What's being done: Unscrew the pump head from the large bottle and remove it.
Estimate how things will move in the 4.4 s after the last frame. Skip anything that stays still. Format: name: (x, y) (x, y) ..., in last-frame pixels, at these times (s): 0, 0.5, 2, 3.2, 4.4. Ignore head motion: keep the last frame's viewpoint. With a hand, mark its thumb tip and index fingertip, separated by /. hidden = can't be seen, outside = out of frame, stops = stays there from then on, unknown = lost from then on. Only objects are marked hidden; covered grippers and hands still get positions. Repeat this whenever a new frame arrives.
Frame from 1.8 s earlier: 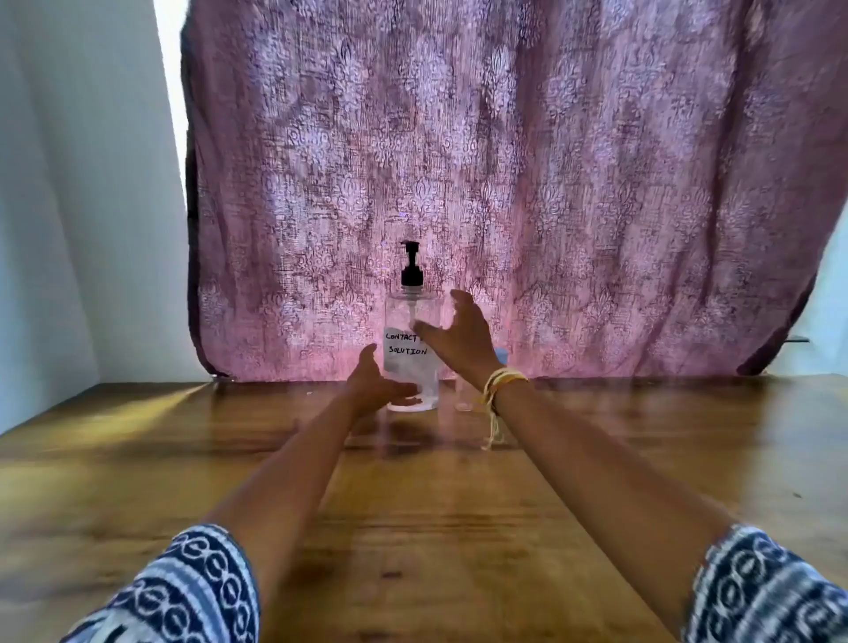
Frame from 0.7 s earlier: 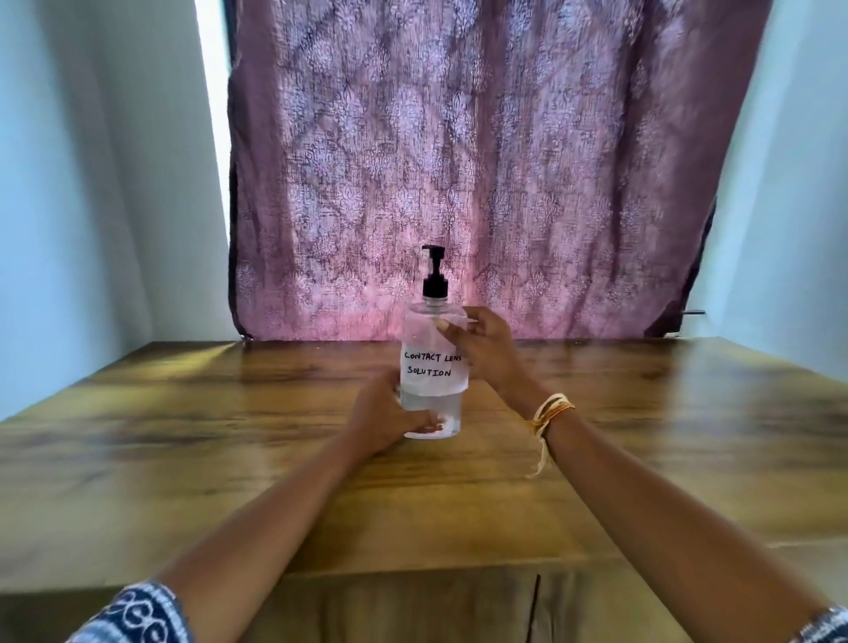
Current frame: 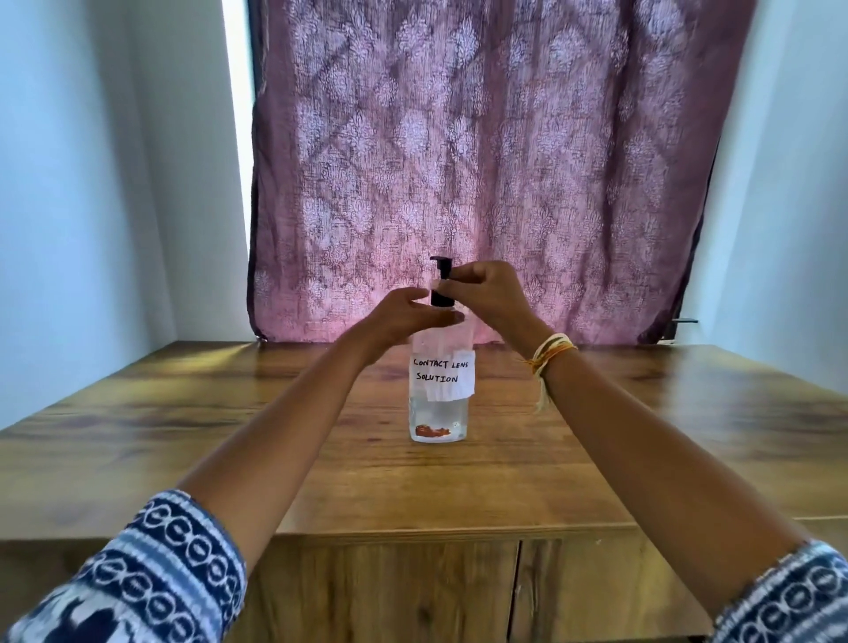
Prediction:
left hand: (466, 318)/(441, 300) (457, 327)/(452, 324) stops
right hand: (434, 285)/(444, 285) (421, 297)/(439, 296) (441, 301)/(437, 275) (434, 301)/(448, 269) (430, 295)/(448, 272)

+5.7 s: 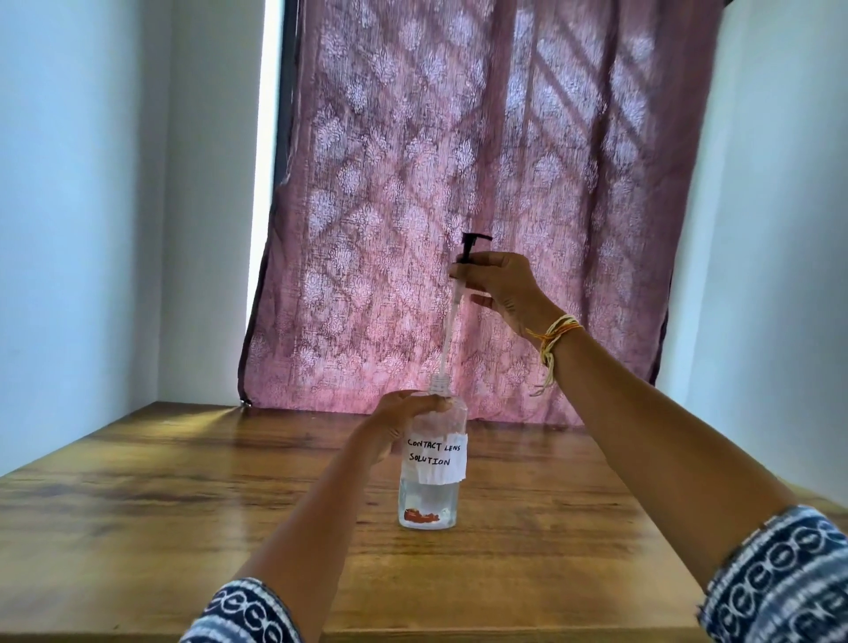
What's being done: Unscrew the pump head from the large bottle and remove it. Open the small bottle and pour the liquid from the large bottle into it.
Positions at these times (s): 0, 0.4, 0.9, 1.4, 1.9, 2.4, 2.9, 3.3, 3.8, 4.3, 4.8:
large clear labeled bottle: (432, 459) (431, 459) (431, 458) (432, 456) (433, 455) (448, 453) (560, 444) (581, 451) stops
black pump head with tube: (464, 264) (522, 250) (541, 343) (539, 454) (516, 510) (546, 509) (663, 518) (687, 527) (684, 525) (688, 534) (688, 534)
left hand: (447, 408)/(442, 410) (447, 407)/(431, 415) (452, 417)/(429, 400) (437, 526)/(412, 465) (430, 530)/(402, 473) (450, 519)/(423, 469) (569, 506)/(535, 468) (584, 513)/(553, 473) (580, 524)/(551, 482) (522, 524)/(511, 498) (454, 495)/(448, 473)
right hand: (454, 268)/(457, 262) (510, 250)/(516, 243) (528, 338)/(549, 337) (533, 450)/(548, 465) (503, 502)/(524, 506) (537, 507)/(546, 516) (644, 513)/(663, 522) (680, 525)/(701, 534) (697, 513)/(699, 530) (622, 530)/(615, 515) (486, 502)/(480, 482)

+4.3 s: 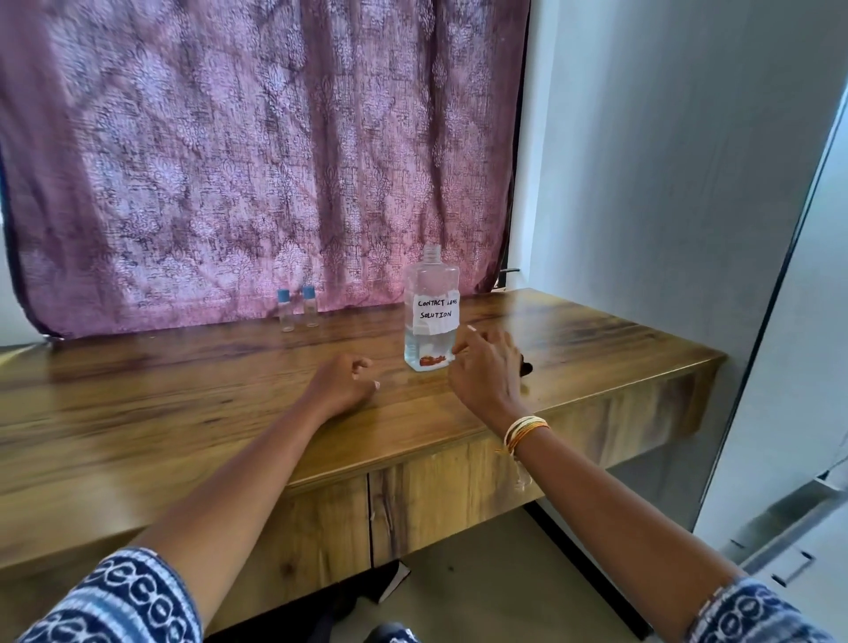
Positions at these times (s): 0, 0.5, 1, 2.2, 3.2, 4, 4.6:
small clear bottle: (285, 312) (285, 312) (285, 312) (293, 331) (280, 371) stops
small clear bottle: (310, 313) (310, 313) (310, 313) (315, 332) (334, 371) stops
small blue cap: (309, 292) (309, 292) (309, 292) (313, 307) (331, 342) stops
left hand: (379, 383)/(370, 365) (313, 374)/(307, 356) (293, 334)/(279, 320) (290, 345)/(288, 332) (273, 390)/(275, 368) (345, 361)/(317, 328) (344, 367)/(332, 355)
right hand: (460, 366)/(454, 356) (344, 373)/(339, 357) (311, 338)/(319, 326) (311, 339)/(319, 337) (328, 383)/(337, 371) (350, 359)/(349, 360) (325, 339)/(338, 328)

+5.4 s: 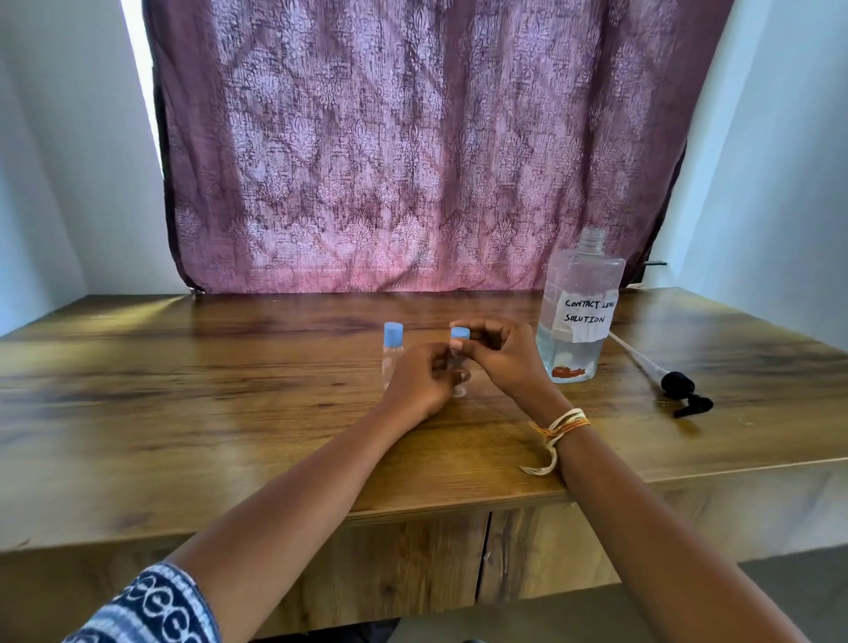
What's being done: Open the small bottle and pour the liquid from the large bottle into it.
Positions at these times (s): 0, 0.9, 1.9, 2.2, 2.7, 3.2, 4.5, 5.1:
large clear labeled bottle: (579, 310) (579, 310) (579, 310) (579, 310) (579, 310) (579, 310) (575, 311) (562, 322)
small clear bottle: (458, 371) (461, 372) (461, 371) (459, 373) (460, 370) (459, 369) (474, 379) (474, 378)
small blue cap: (460, 335) (463, 338) (463, 335) (475, 323) (474, 333) (457, 337) stops
left hand: (460, 372)/(462, 359) (474, 376)/(460, 358) (474, 376)/(461, 357) (476, 378)/(463, 359) (466, 382)/(459, 359) (470, 385)/(457, 356) (479, 394)/(475, 375) (481, 389)/(474, 375)
right hand: (454, 346)/(454, 327) (468, 347)/(471, 313) (457, 346)/(470, 313) (473, 330)/(481, 319) (474, 343)/(472, 324) (465, 348)/(470, 328) (566, 276)/(610, 250) (529, 299)/(563, 257)

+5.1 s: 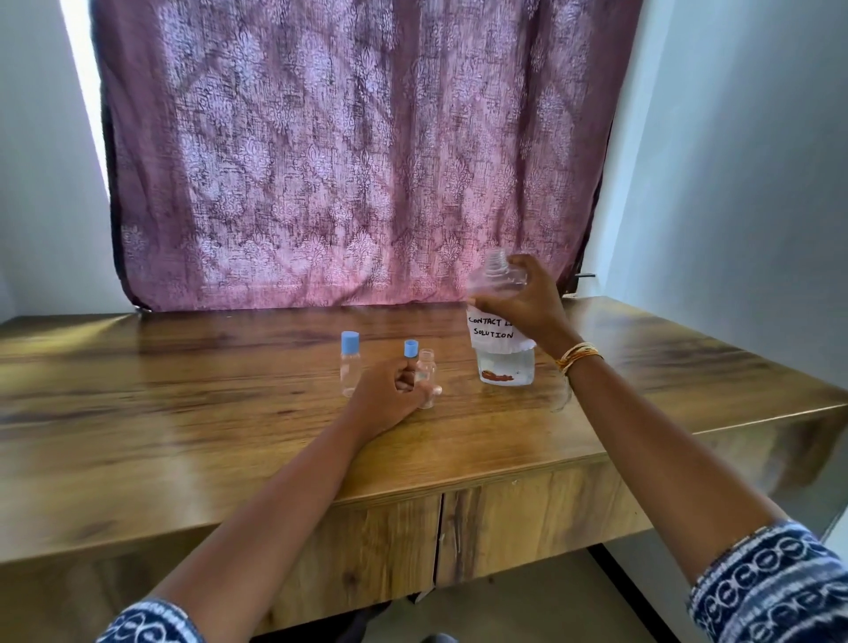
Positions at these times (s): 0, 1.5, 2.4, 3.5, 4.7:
large clear labeled bottle: (501, 326) (481, 330) (482, 324) (485, 321) (487, 319)
left hand: (432, 389)/(425, 377) (426, 360)/(426, 353) stops
right hand: (471, 306)/(499, 269) (435, 341)/(441, 313) (434, 337)/(436, 314) (439, 337)/(437, 311) (444, 338)/(438, 310)

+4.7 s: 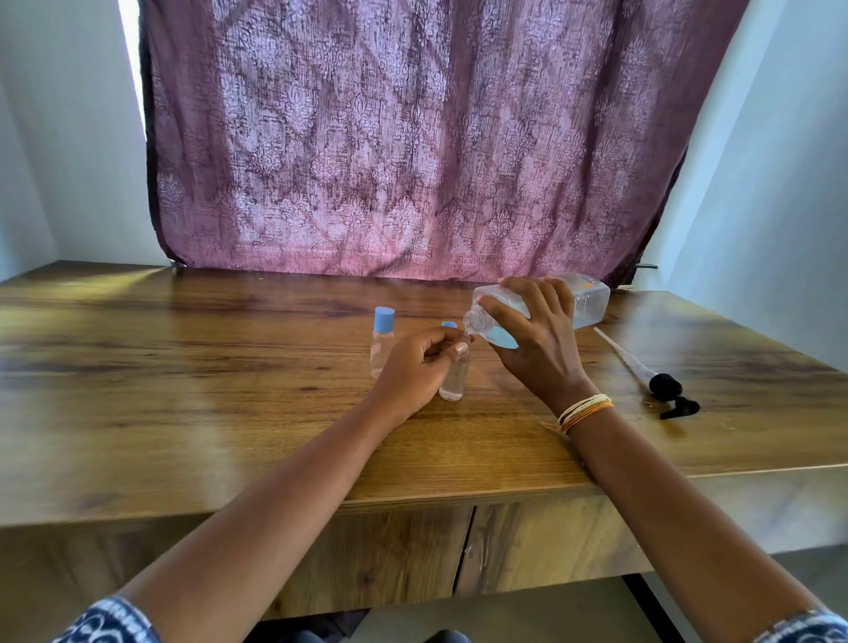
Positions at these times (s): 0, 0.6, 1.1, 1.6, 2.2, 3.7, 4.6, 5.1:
small blue cap: (449, 325) (449, 325) (449, 325) (449, 325) (449, 325) (449, 325) (445, 335) (475, 327)
left hand: (461, 344)/(470, 336) (460, 346)/(470, 338) (461, 346)/(473, 337) (460, 344)/(471, 337) (463, 351)/(472, 341) (466, 356)/(469, 349) (465, 366)/(469, 355) (462, 358)/(470, 359)
right hand: (489, 325)/(486, 293) (488, 325)/(486, 293) (486, 323)/(485, 293) (483, 324)/(484, 293) (482, 324)/(491, 293) (544, 240)/(580, 231) (442, 343)/(436, 336) (471, 326)/(466, 315)

